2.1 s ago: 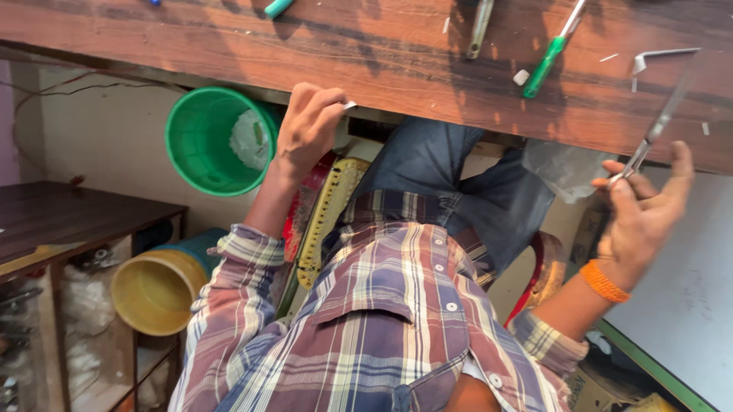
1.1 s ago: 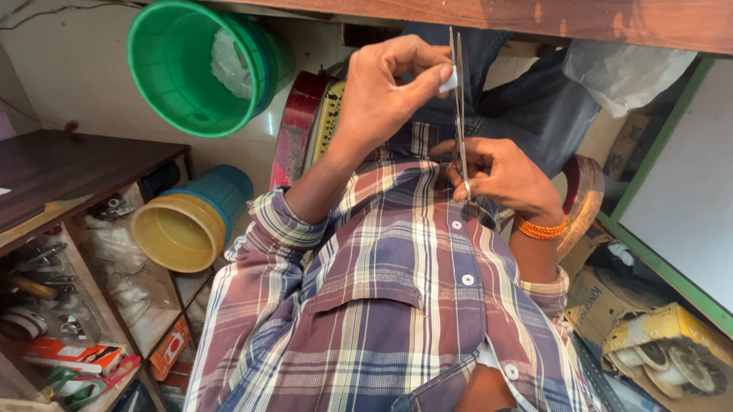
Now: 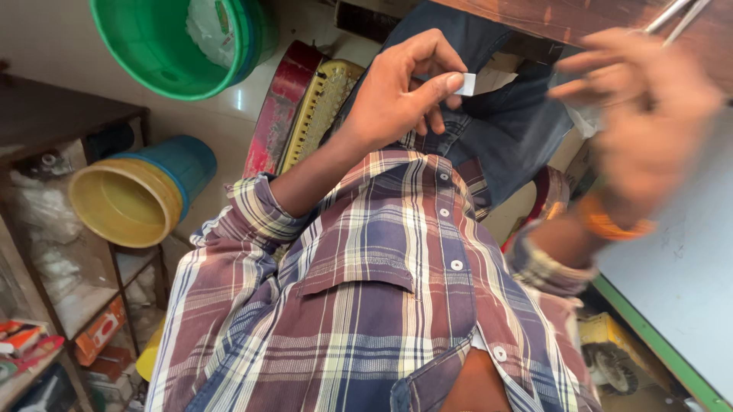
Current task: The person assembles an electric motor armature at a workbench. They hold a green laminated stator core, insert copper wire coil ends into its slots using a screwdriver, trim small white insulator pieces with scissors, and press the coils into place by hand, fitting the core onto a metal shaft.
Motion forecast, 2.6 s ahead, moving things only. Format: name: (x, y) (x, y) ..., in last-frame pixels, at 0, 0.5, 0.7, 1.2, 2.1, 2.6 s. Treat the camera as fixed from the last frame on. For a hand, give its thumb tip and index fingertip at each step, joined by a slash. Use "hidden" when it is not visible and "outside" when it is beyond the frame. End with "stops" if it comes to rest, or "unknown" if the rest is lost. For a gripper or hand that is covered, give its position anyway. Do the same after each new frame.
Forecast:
small white insulator piece: (465, 84) (469, 93) (466, 88) (479, 50) (463, 75) (470, 77)
left hand: (456, 79)/(454, 77) (460, 90)/(460, 87) (459, 85)/(454, 84) (475, 67)/(477, 42) (454, 74)/(457, 65) (460, 75)/(456, 75)
right hand: (599, 87)/(594, 68) (474, 95)/(481, 91) (475, 91)/(480, 86) (487, 50)/(487, 46) (469, 74)/(480, 76) (471, 80)/(483, 79)

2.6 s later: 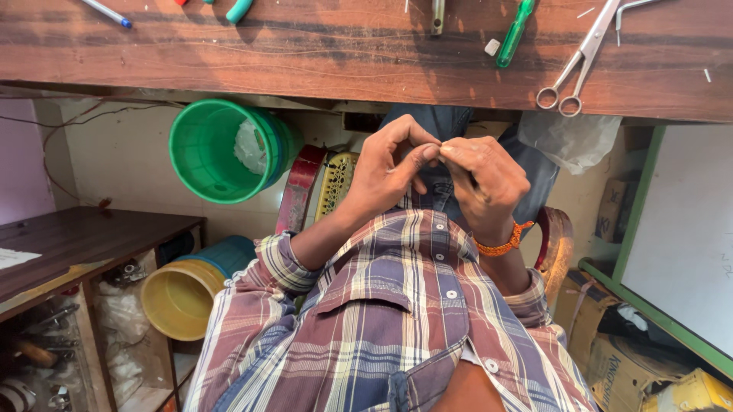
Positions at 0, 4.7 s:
green stator core on shaft: (438, 14) outside
left hand: (434, 147)/(432, 147) outside
right hand: (442, 149)/(448, 146) outside

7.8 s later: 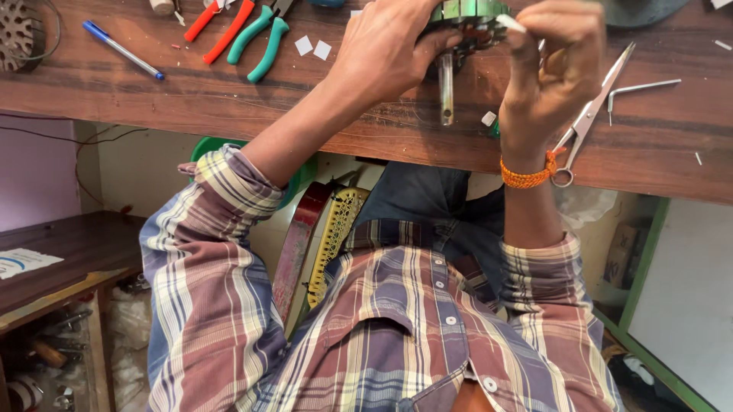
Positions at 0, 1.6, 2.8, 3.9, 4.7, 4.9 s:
green stator core on shaft: (464, 18) hidden (462, 44) (450, 88) stops
small white insulator piece: (511, 23) (487, 16) (467, 56) hidden hidden hidden
right hand: (511, 9)/(530, 9) (505, 32)/(490, 26) (462, 64)/(495, 16) (460, 97)/(470, 60) (474, 106)/(492, 57) (472, 105)/(488, 60)

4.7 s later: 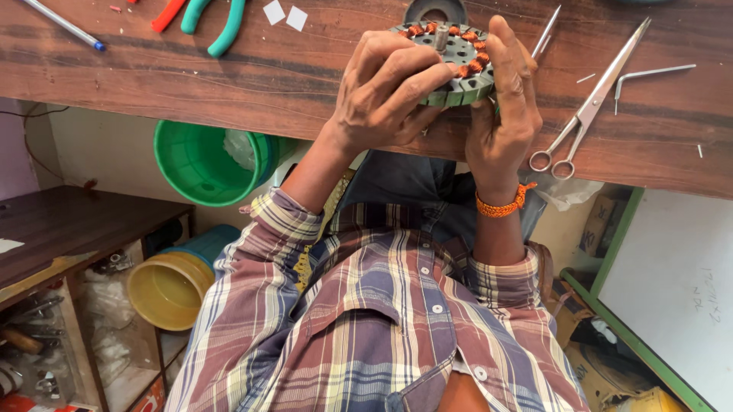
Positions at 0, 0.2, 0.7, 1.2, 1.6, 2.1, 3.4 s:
green stator core on shaft: (449, 66) (446, 66) (453, 63) (454, 59) (453, 57) (453, 55) (455, 44)
green-handled screwdriver: (541, 39) (541, 39) (541, 39) (611, 116) (545, 106) (536, 87) (516, 131)
left hand: (445, 99)/(448, 60) (444, 97)/(444, 58) (430, 101)/(442, 63) (447, 87)/(454, 51) (453, 86)/(459, 49) (454, 84)/(467, 46) (450, 70)/(469, 36)
right hand: (472, 89)/(495, 33) (470, 87)/(490, 36) (539, 95)/(518, 67) (592, 116)/(724, 99) (522, 104)/(609, 95) (507, 93)/(552, 62) (491, 124)/(517, 107)

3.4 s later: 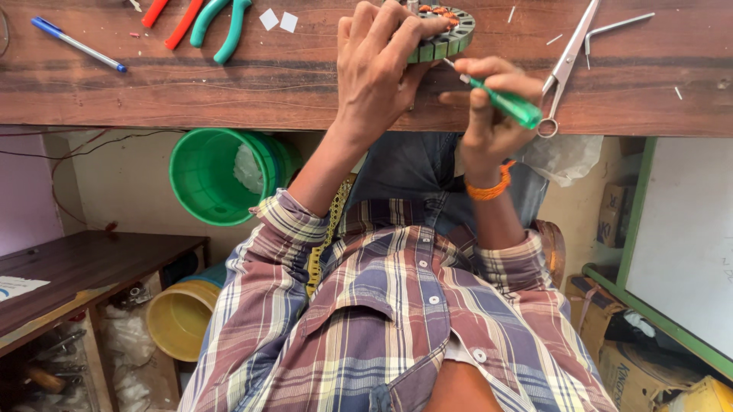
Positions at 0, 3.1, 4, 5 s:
steel scissors: (565, 64) (565, 64) (561, 63) (596, 147)
green stator core on shaft: (435, 32) (399, 32) (360, 83) (360, 83)
green-handled screwdriver: (499, 97) (508, 22) stops
small white insulator piece: (289, 22) (289, 22) hidden (359, 126)
left hand: (434, 53)/(444, 15) (397, 41)/(391, 5) (301, 38)/(269, 6) (362, 118)/(364, 105)
right hand: (475, 92)/(497, 74) (437, 36)/(453, 18) (531, 104)/(545, 92) (523, 168)/(538, 153)

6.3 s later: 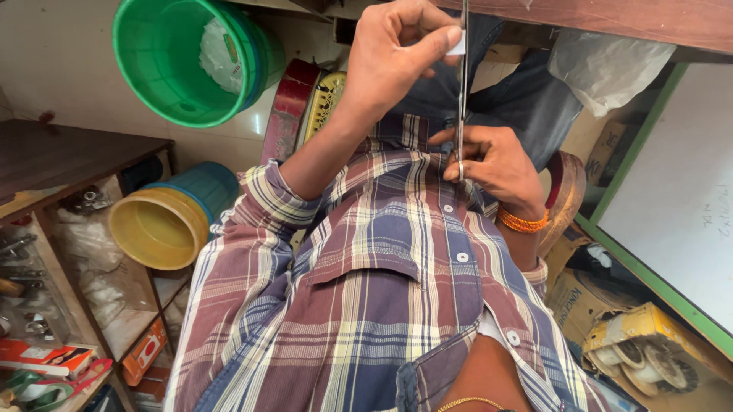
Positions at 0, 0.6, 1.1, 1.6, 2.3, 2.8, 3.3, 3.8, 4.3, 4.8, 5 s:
steel scissors: (462, 97) outside outside stops
small white insulator piece: (456, 42) (456, 58) (471, 75) (459, 70) (490, 41) (497, 45) (478, 74) (460, 68) (461, 82) (453, 94) (444, 94)
left hand: (452, 29)/(455, 30) (451, 51)/(445, 50) (462, 69)/(462, 67) (451, 65)/(448, 69) (478, 43)/(483, 27) (473, 48)/(481, 35) (474, 64)/(469, 65) (452, 68)/(446, 60) (450, 82)/(446, 66) (438, 103)/(442, 81) (438, 100)/(433, 88)
right hand: (442, 174)/(435, 140) (618, 9)/outside (470, 77)/(480, 67) (461, 76)/(471, 65) (491, 41)/(491, 39) (494, 44)/(503, 30) (473, 73)/(487, 70) (467, 63)/(463, 51) (455, 72)/(460, 60) (459, 79)/(459, 84) (451, 80)/(452, 83)

